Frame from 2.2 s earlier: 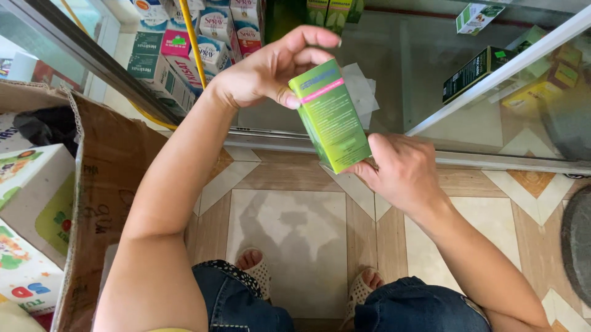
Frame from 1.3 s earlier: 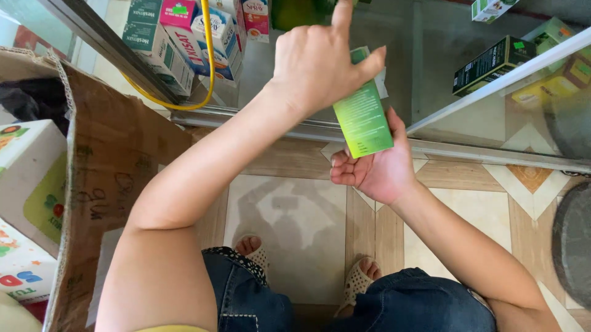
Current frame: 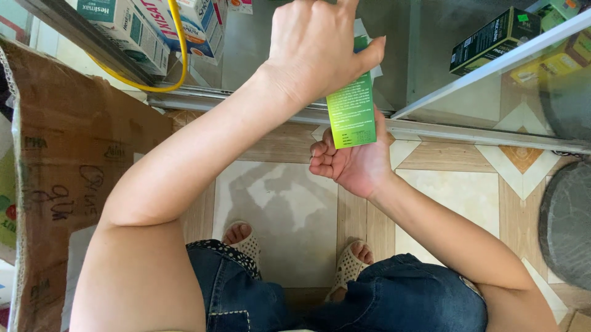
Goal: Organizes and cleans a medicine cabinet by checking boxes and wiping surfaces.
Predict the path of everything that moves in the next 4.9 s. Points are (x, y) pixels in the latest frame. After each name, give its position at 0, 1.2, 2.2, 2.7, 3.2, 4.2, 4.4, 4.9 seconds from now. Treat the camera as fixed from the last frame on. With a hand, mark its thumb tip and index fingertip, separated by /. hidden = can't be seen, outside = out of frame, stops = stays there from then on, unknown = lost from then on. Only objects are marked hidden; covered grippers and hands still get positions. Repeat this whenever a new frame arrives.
green Germapan box: (351, 100) (345, 107) (360, 99) (391, 90) (382, 96) (363, 76) (363, 79) (372, 85)
left hand: (381, 40)/(349, 7) (367, 57)/(337, 25) (368, 69)/(367, 15) (375, 102)/(401, 27) (372, 105)/(386, 65) (346, 67)/(359, 60) (350, 73)/(362, 62) (365, 85)/(365, 61)
right hand: (376, 101)/(335, 142) (374, 110)/(329, 140) (392, 102)/(343, 115) (421, 91)/(373, 88) (406, 96)/(359, 96) (391, 92)/(357, 95) (387, 95)/(353, 99) (391, 96)/(354, 100)

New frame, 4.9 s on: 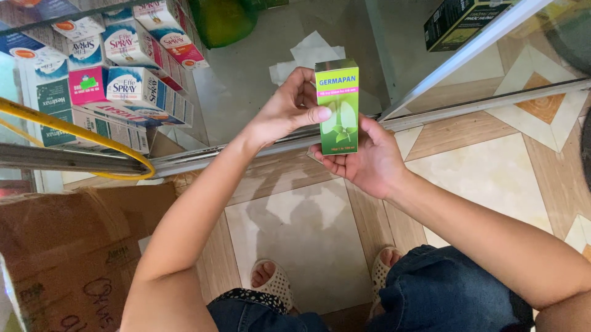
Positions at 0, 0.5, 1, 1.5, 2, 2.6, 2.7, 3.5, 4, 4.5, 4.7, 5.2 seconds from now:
green Germapan box: (338, 107) (335, 107) (331, 110) (330, 110) (329, 110) (324, 109) (322, 109) (267, 17) outside outside stops
left hand: (328, 113)/(325, 83) (327, 107)/(324, 83) (329, 107)/(325, 85) (331, 105)/(327, 86) (332, 101)/(328, 84) (330, 97)/(328, 83) (328, 94)/(327, 82) (275, 30)/(258, 34) outside outside (238, 14)/(231, 22) (235, 97)/(226, 94)
right hand: (361, 112)/(327, 124) (358, 112)/(324, 129) (358, 113)/(323, 132) (358, 113)/(323, 132) (359, 113)/(323, 132) (356, 112)/(321, 131) (356, 111)/(321, 130) (314, 245)/(304, 237) (324, 265)/(309, 251) (325, 264)/(311, 250) (324, 274)/(308, 256) (307, 267)/(300, 248)

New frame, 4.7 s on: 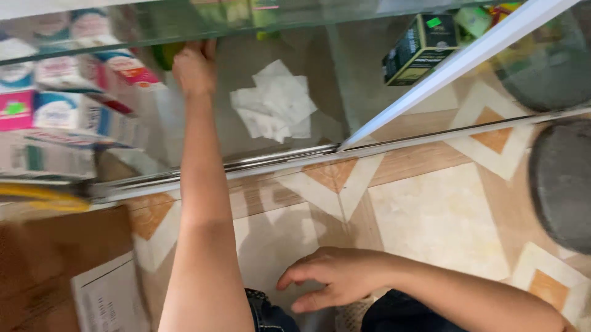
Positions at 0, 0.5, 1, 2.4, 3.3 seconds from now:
left hand: (209, 44)/(203, 51) (207, 126)/(197, 123) (207, 139)/(202, 134) (212, 138)/(211, 127) (198, 174)/(190, 178)
right hand: (297, 311)/(282, 291) (283, 299)/(275, 278) (291, 269)/(289, 250) (290, 298)/(284, 279) (292, 301)/(286, 281)

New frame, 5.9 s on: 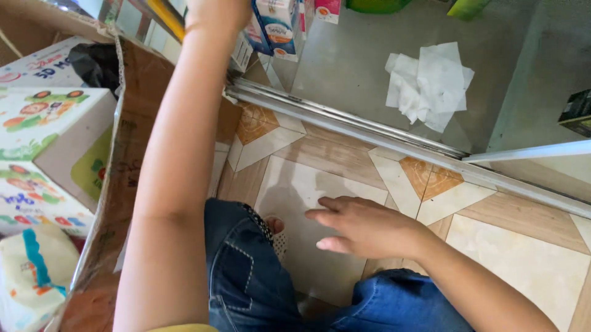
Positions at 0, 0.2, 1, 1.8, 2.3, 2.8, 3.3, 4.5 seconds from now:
blue and white Effe Spray box: (275, 11) (283, 13) (330, 36) (368, 63) (380, 71) (375, 73) (400, 80) (284, 26)
right hand: (322, 247)/(310, 215) (317, 262)/(302, 228) (383, 91)/(395, 53) (367, 43)/(365, 12) (396, 74)/(390, 36) (383, 105)/(382, 43) (386, 111)/(377, 51) (365, 122)/(363, 78)

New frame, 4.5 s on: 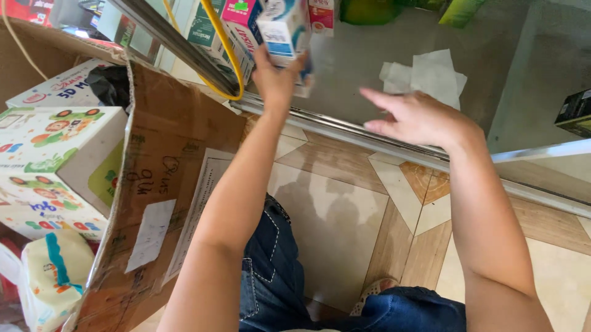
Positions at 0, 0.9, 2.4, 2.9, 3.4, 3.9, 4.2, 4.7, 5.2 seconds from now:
blue and white Effe Spray box: (286, 37) (273, 31) (283, 14) outside stops
pink and white Effe Spray box: hidden hidden outside outside outside outside outside (331, 1) (376, 17)
left hand: (304, 57)/(279, 46) (287, 53)/(256, 36) (294, 71)/(286, 49) (312, 63)/(287, 41) (329, 75)/(307, 35) (329, 83)/(317, 42) (329, 87)/(316, 43) (342, 77)/(316, 26) (359, 91)/(364, 45)
right hand: (367, 124)/(365, 83) (364, 133)/(361, 99) (299, 86)/(312, 43) (318, 61)/(318, 30) outside (365, 4)/outside (340, 13)/outside outside outside

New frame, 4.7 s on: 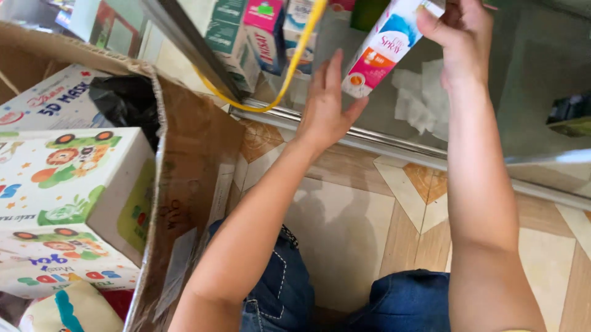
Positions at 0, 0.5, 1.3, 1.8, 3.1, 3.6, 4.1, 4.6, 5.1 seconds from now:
pink and white Effe Spray box: (391, 46) (454, 78) (468, 71) (481, 76) outside hidden hidden hidden hidden
blue and white Effe Spray box: hidden hidden hidden hidden hidden hidden hidden (355, 36) (368, 40)
left hand: (361, 104)/(338, 51) (394, 130)/(392, 77) (429, 134)/(412, 71) (428, 139)/(417, 76) (357, 172)/(361, 143) (354, 173)/(362, 145) (357, 152)/(360, 135) (327, 56)/(330, 38) (367, 81)/(342, 32)
right hand: (418, 15)/outside (470, 5)/(474, 14) (480, 5)/(418, 15) (493, 7)/(421, 22) (346, 26)/outside outside unknown

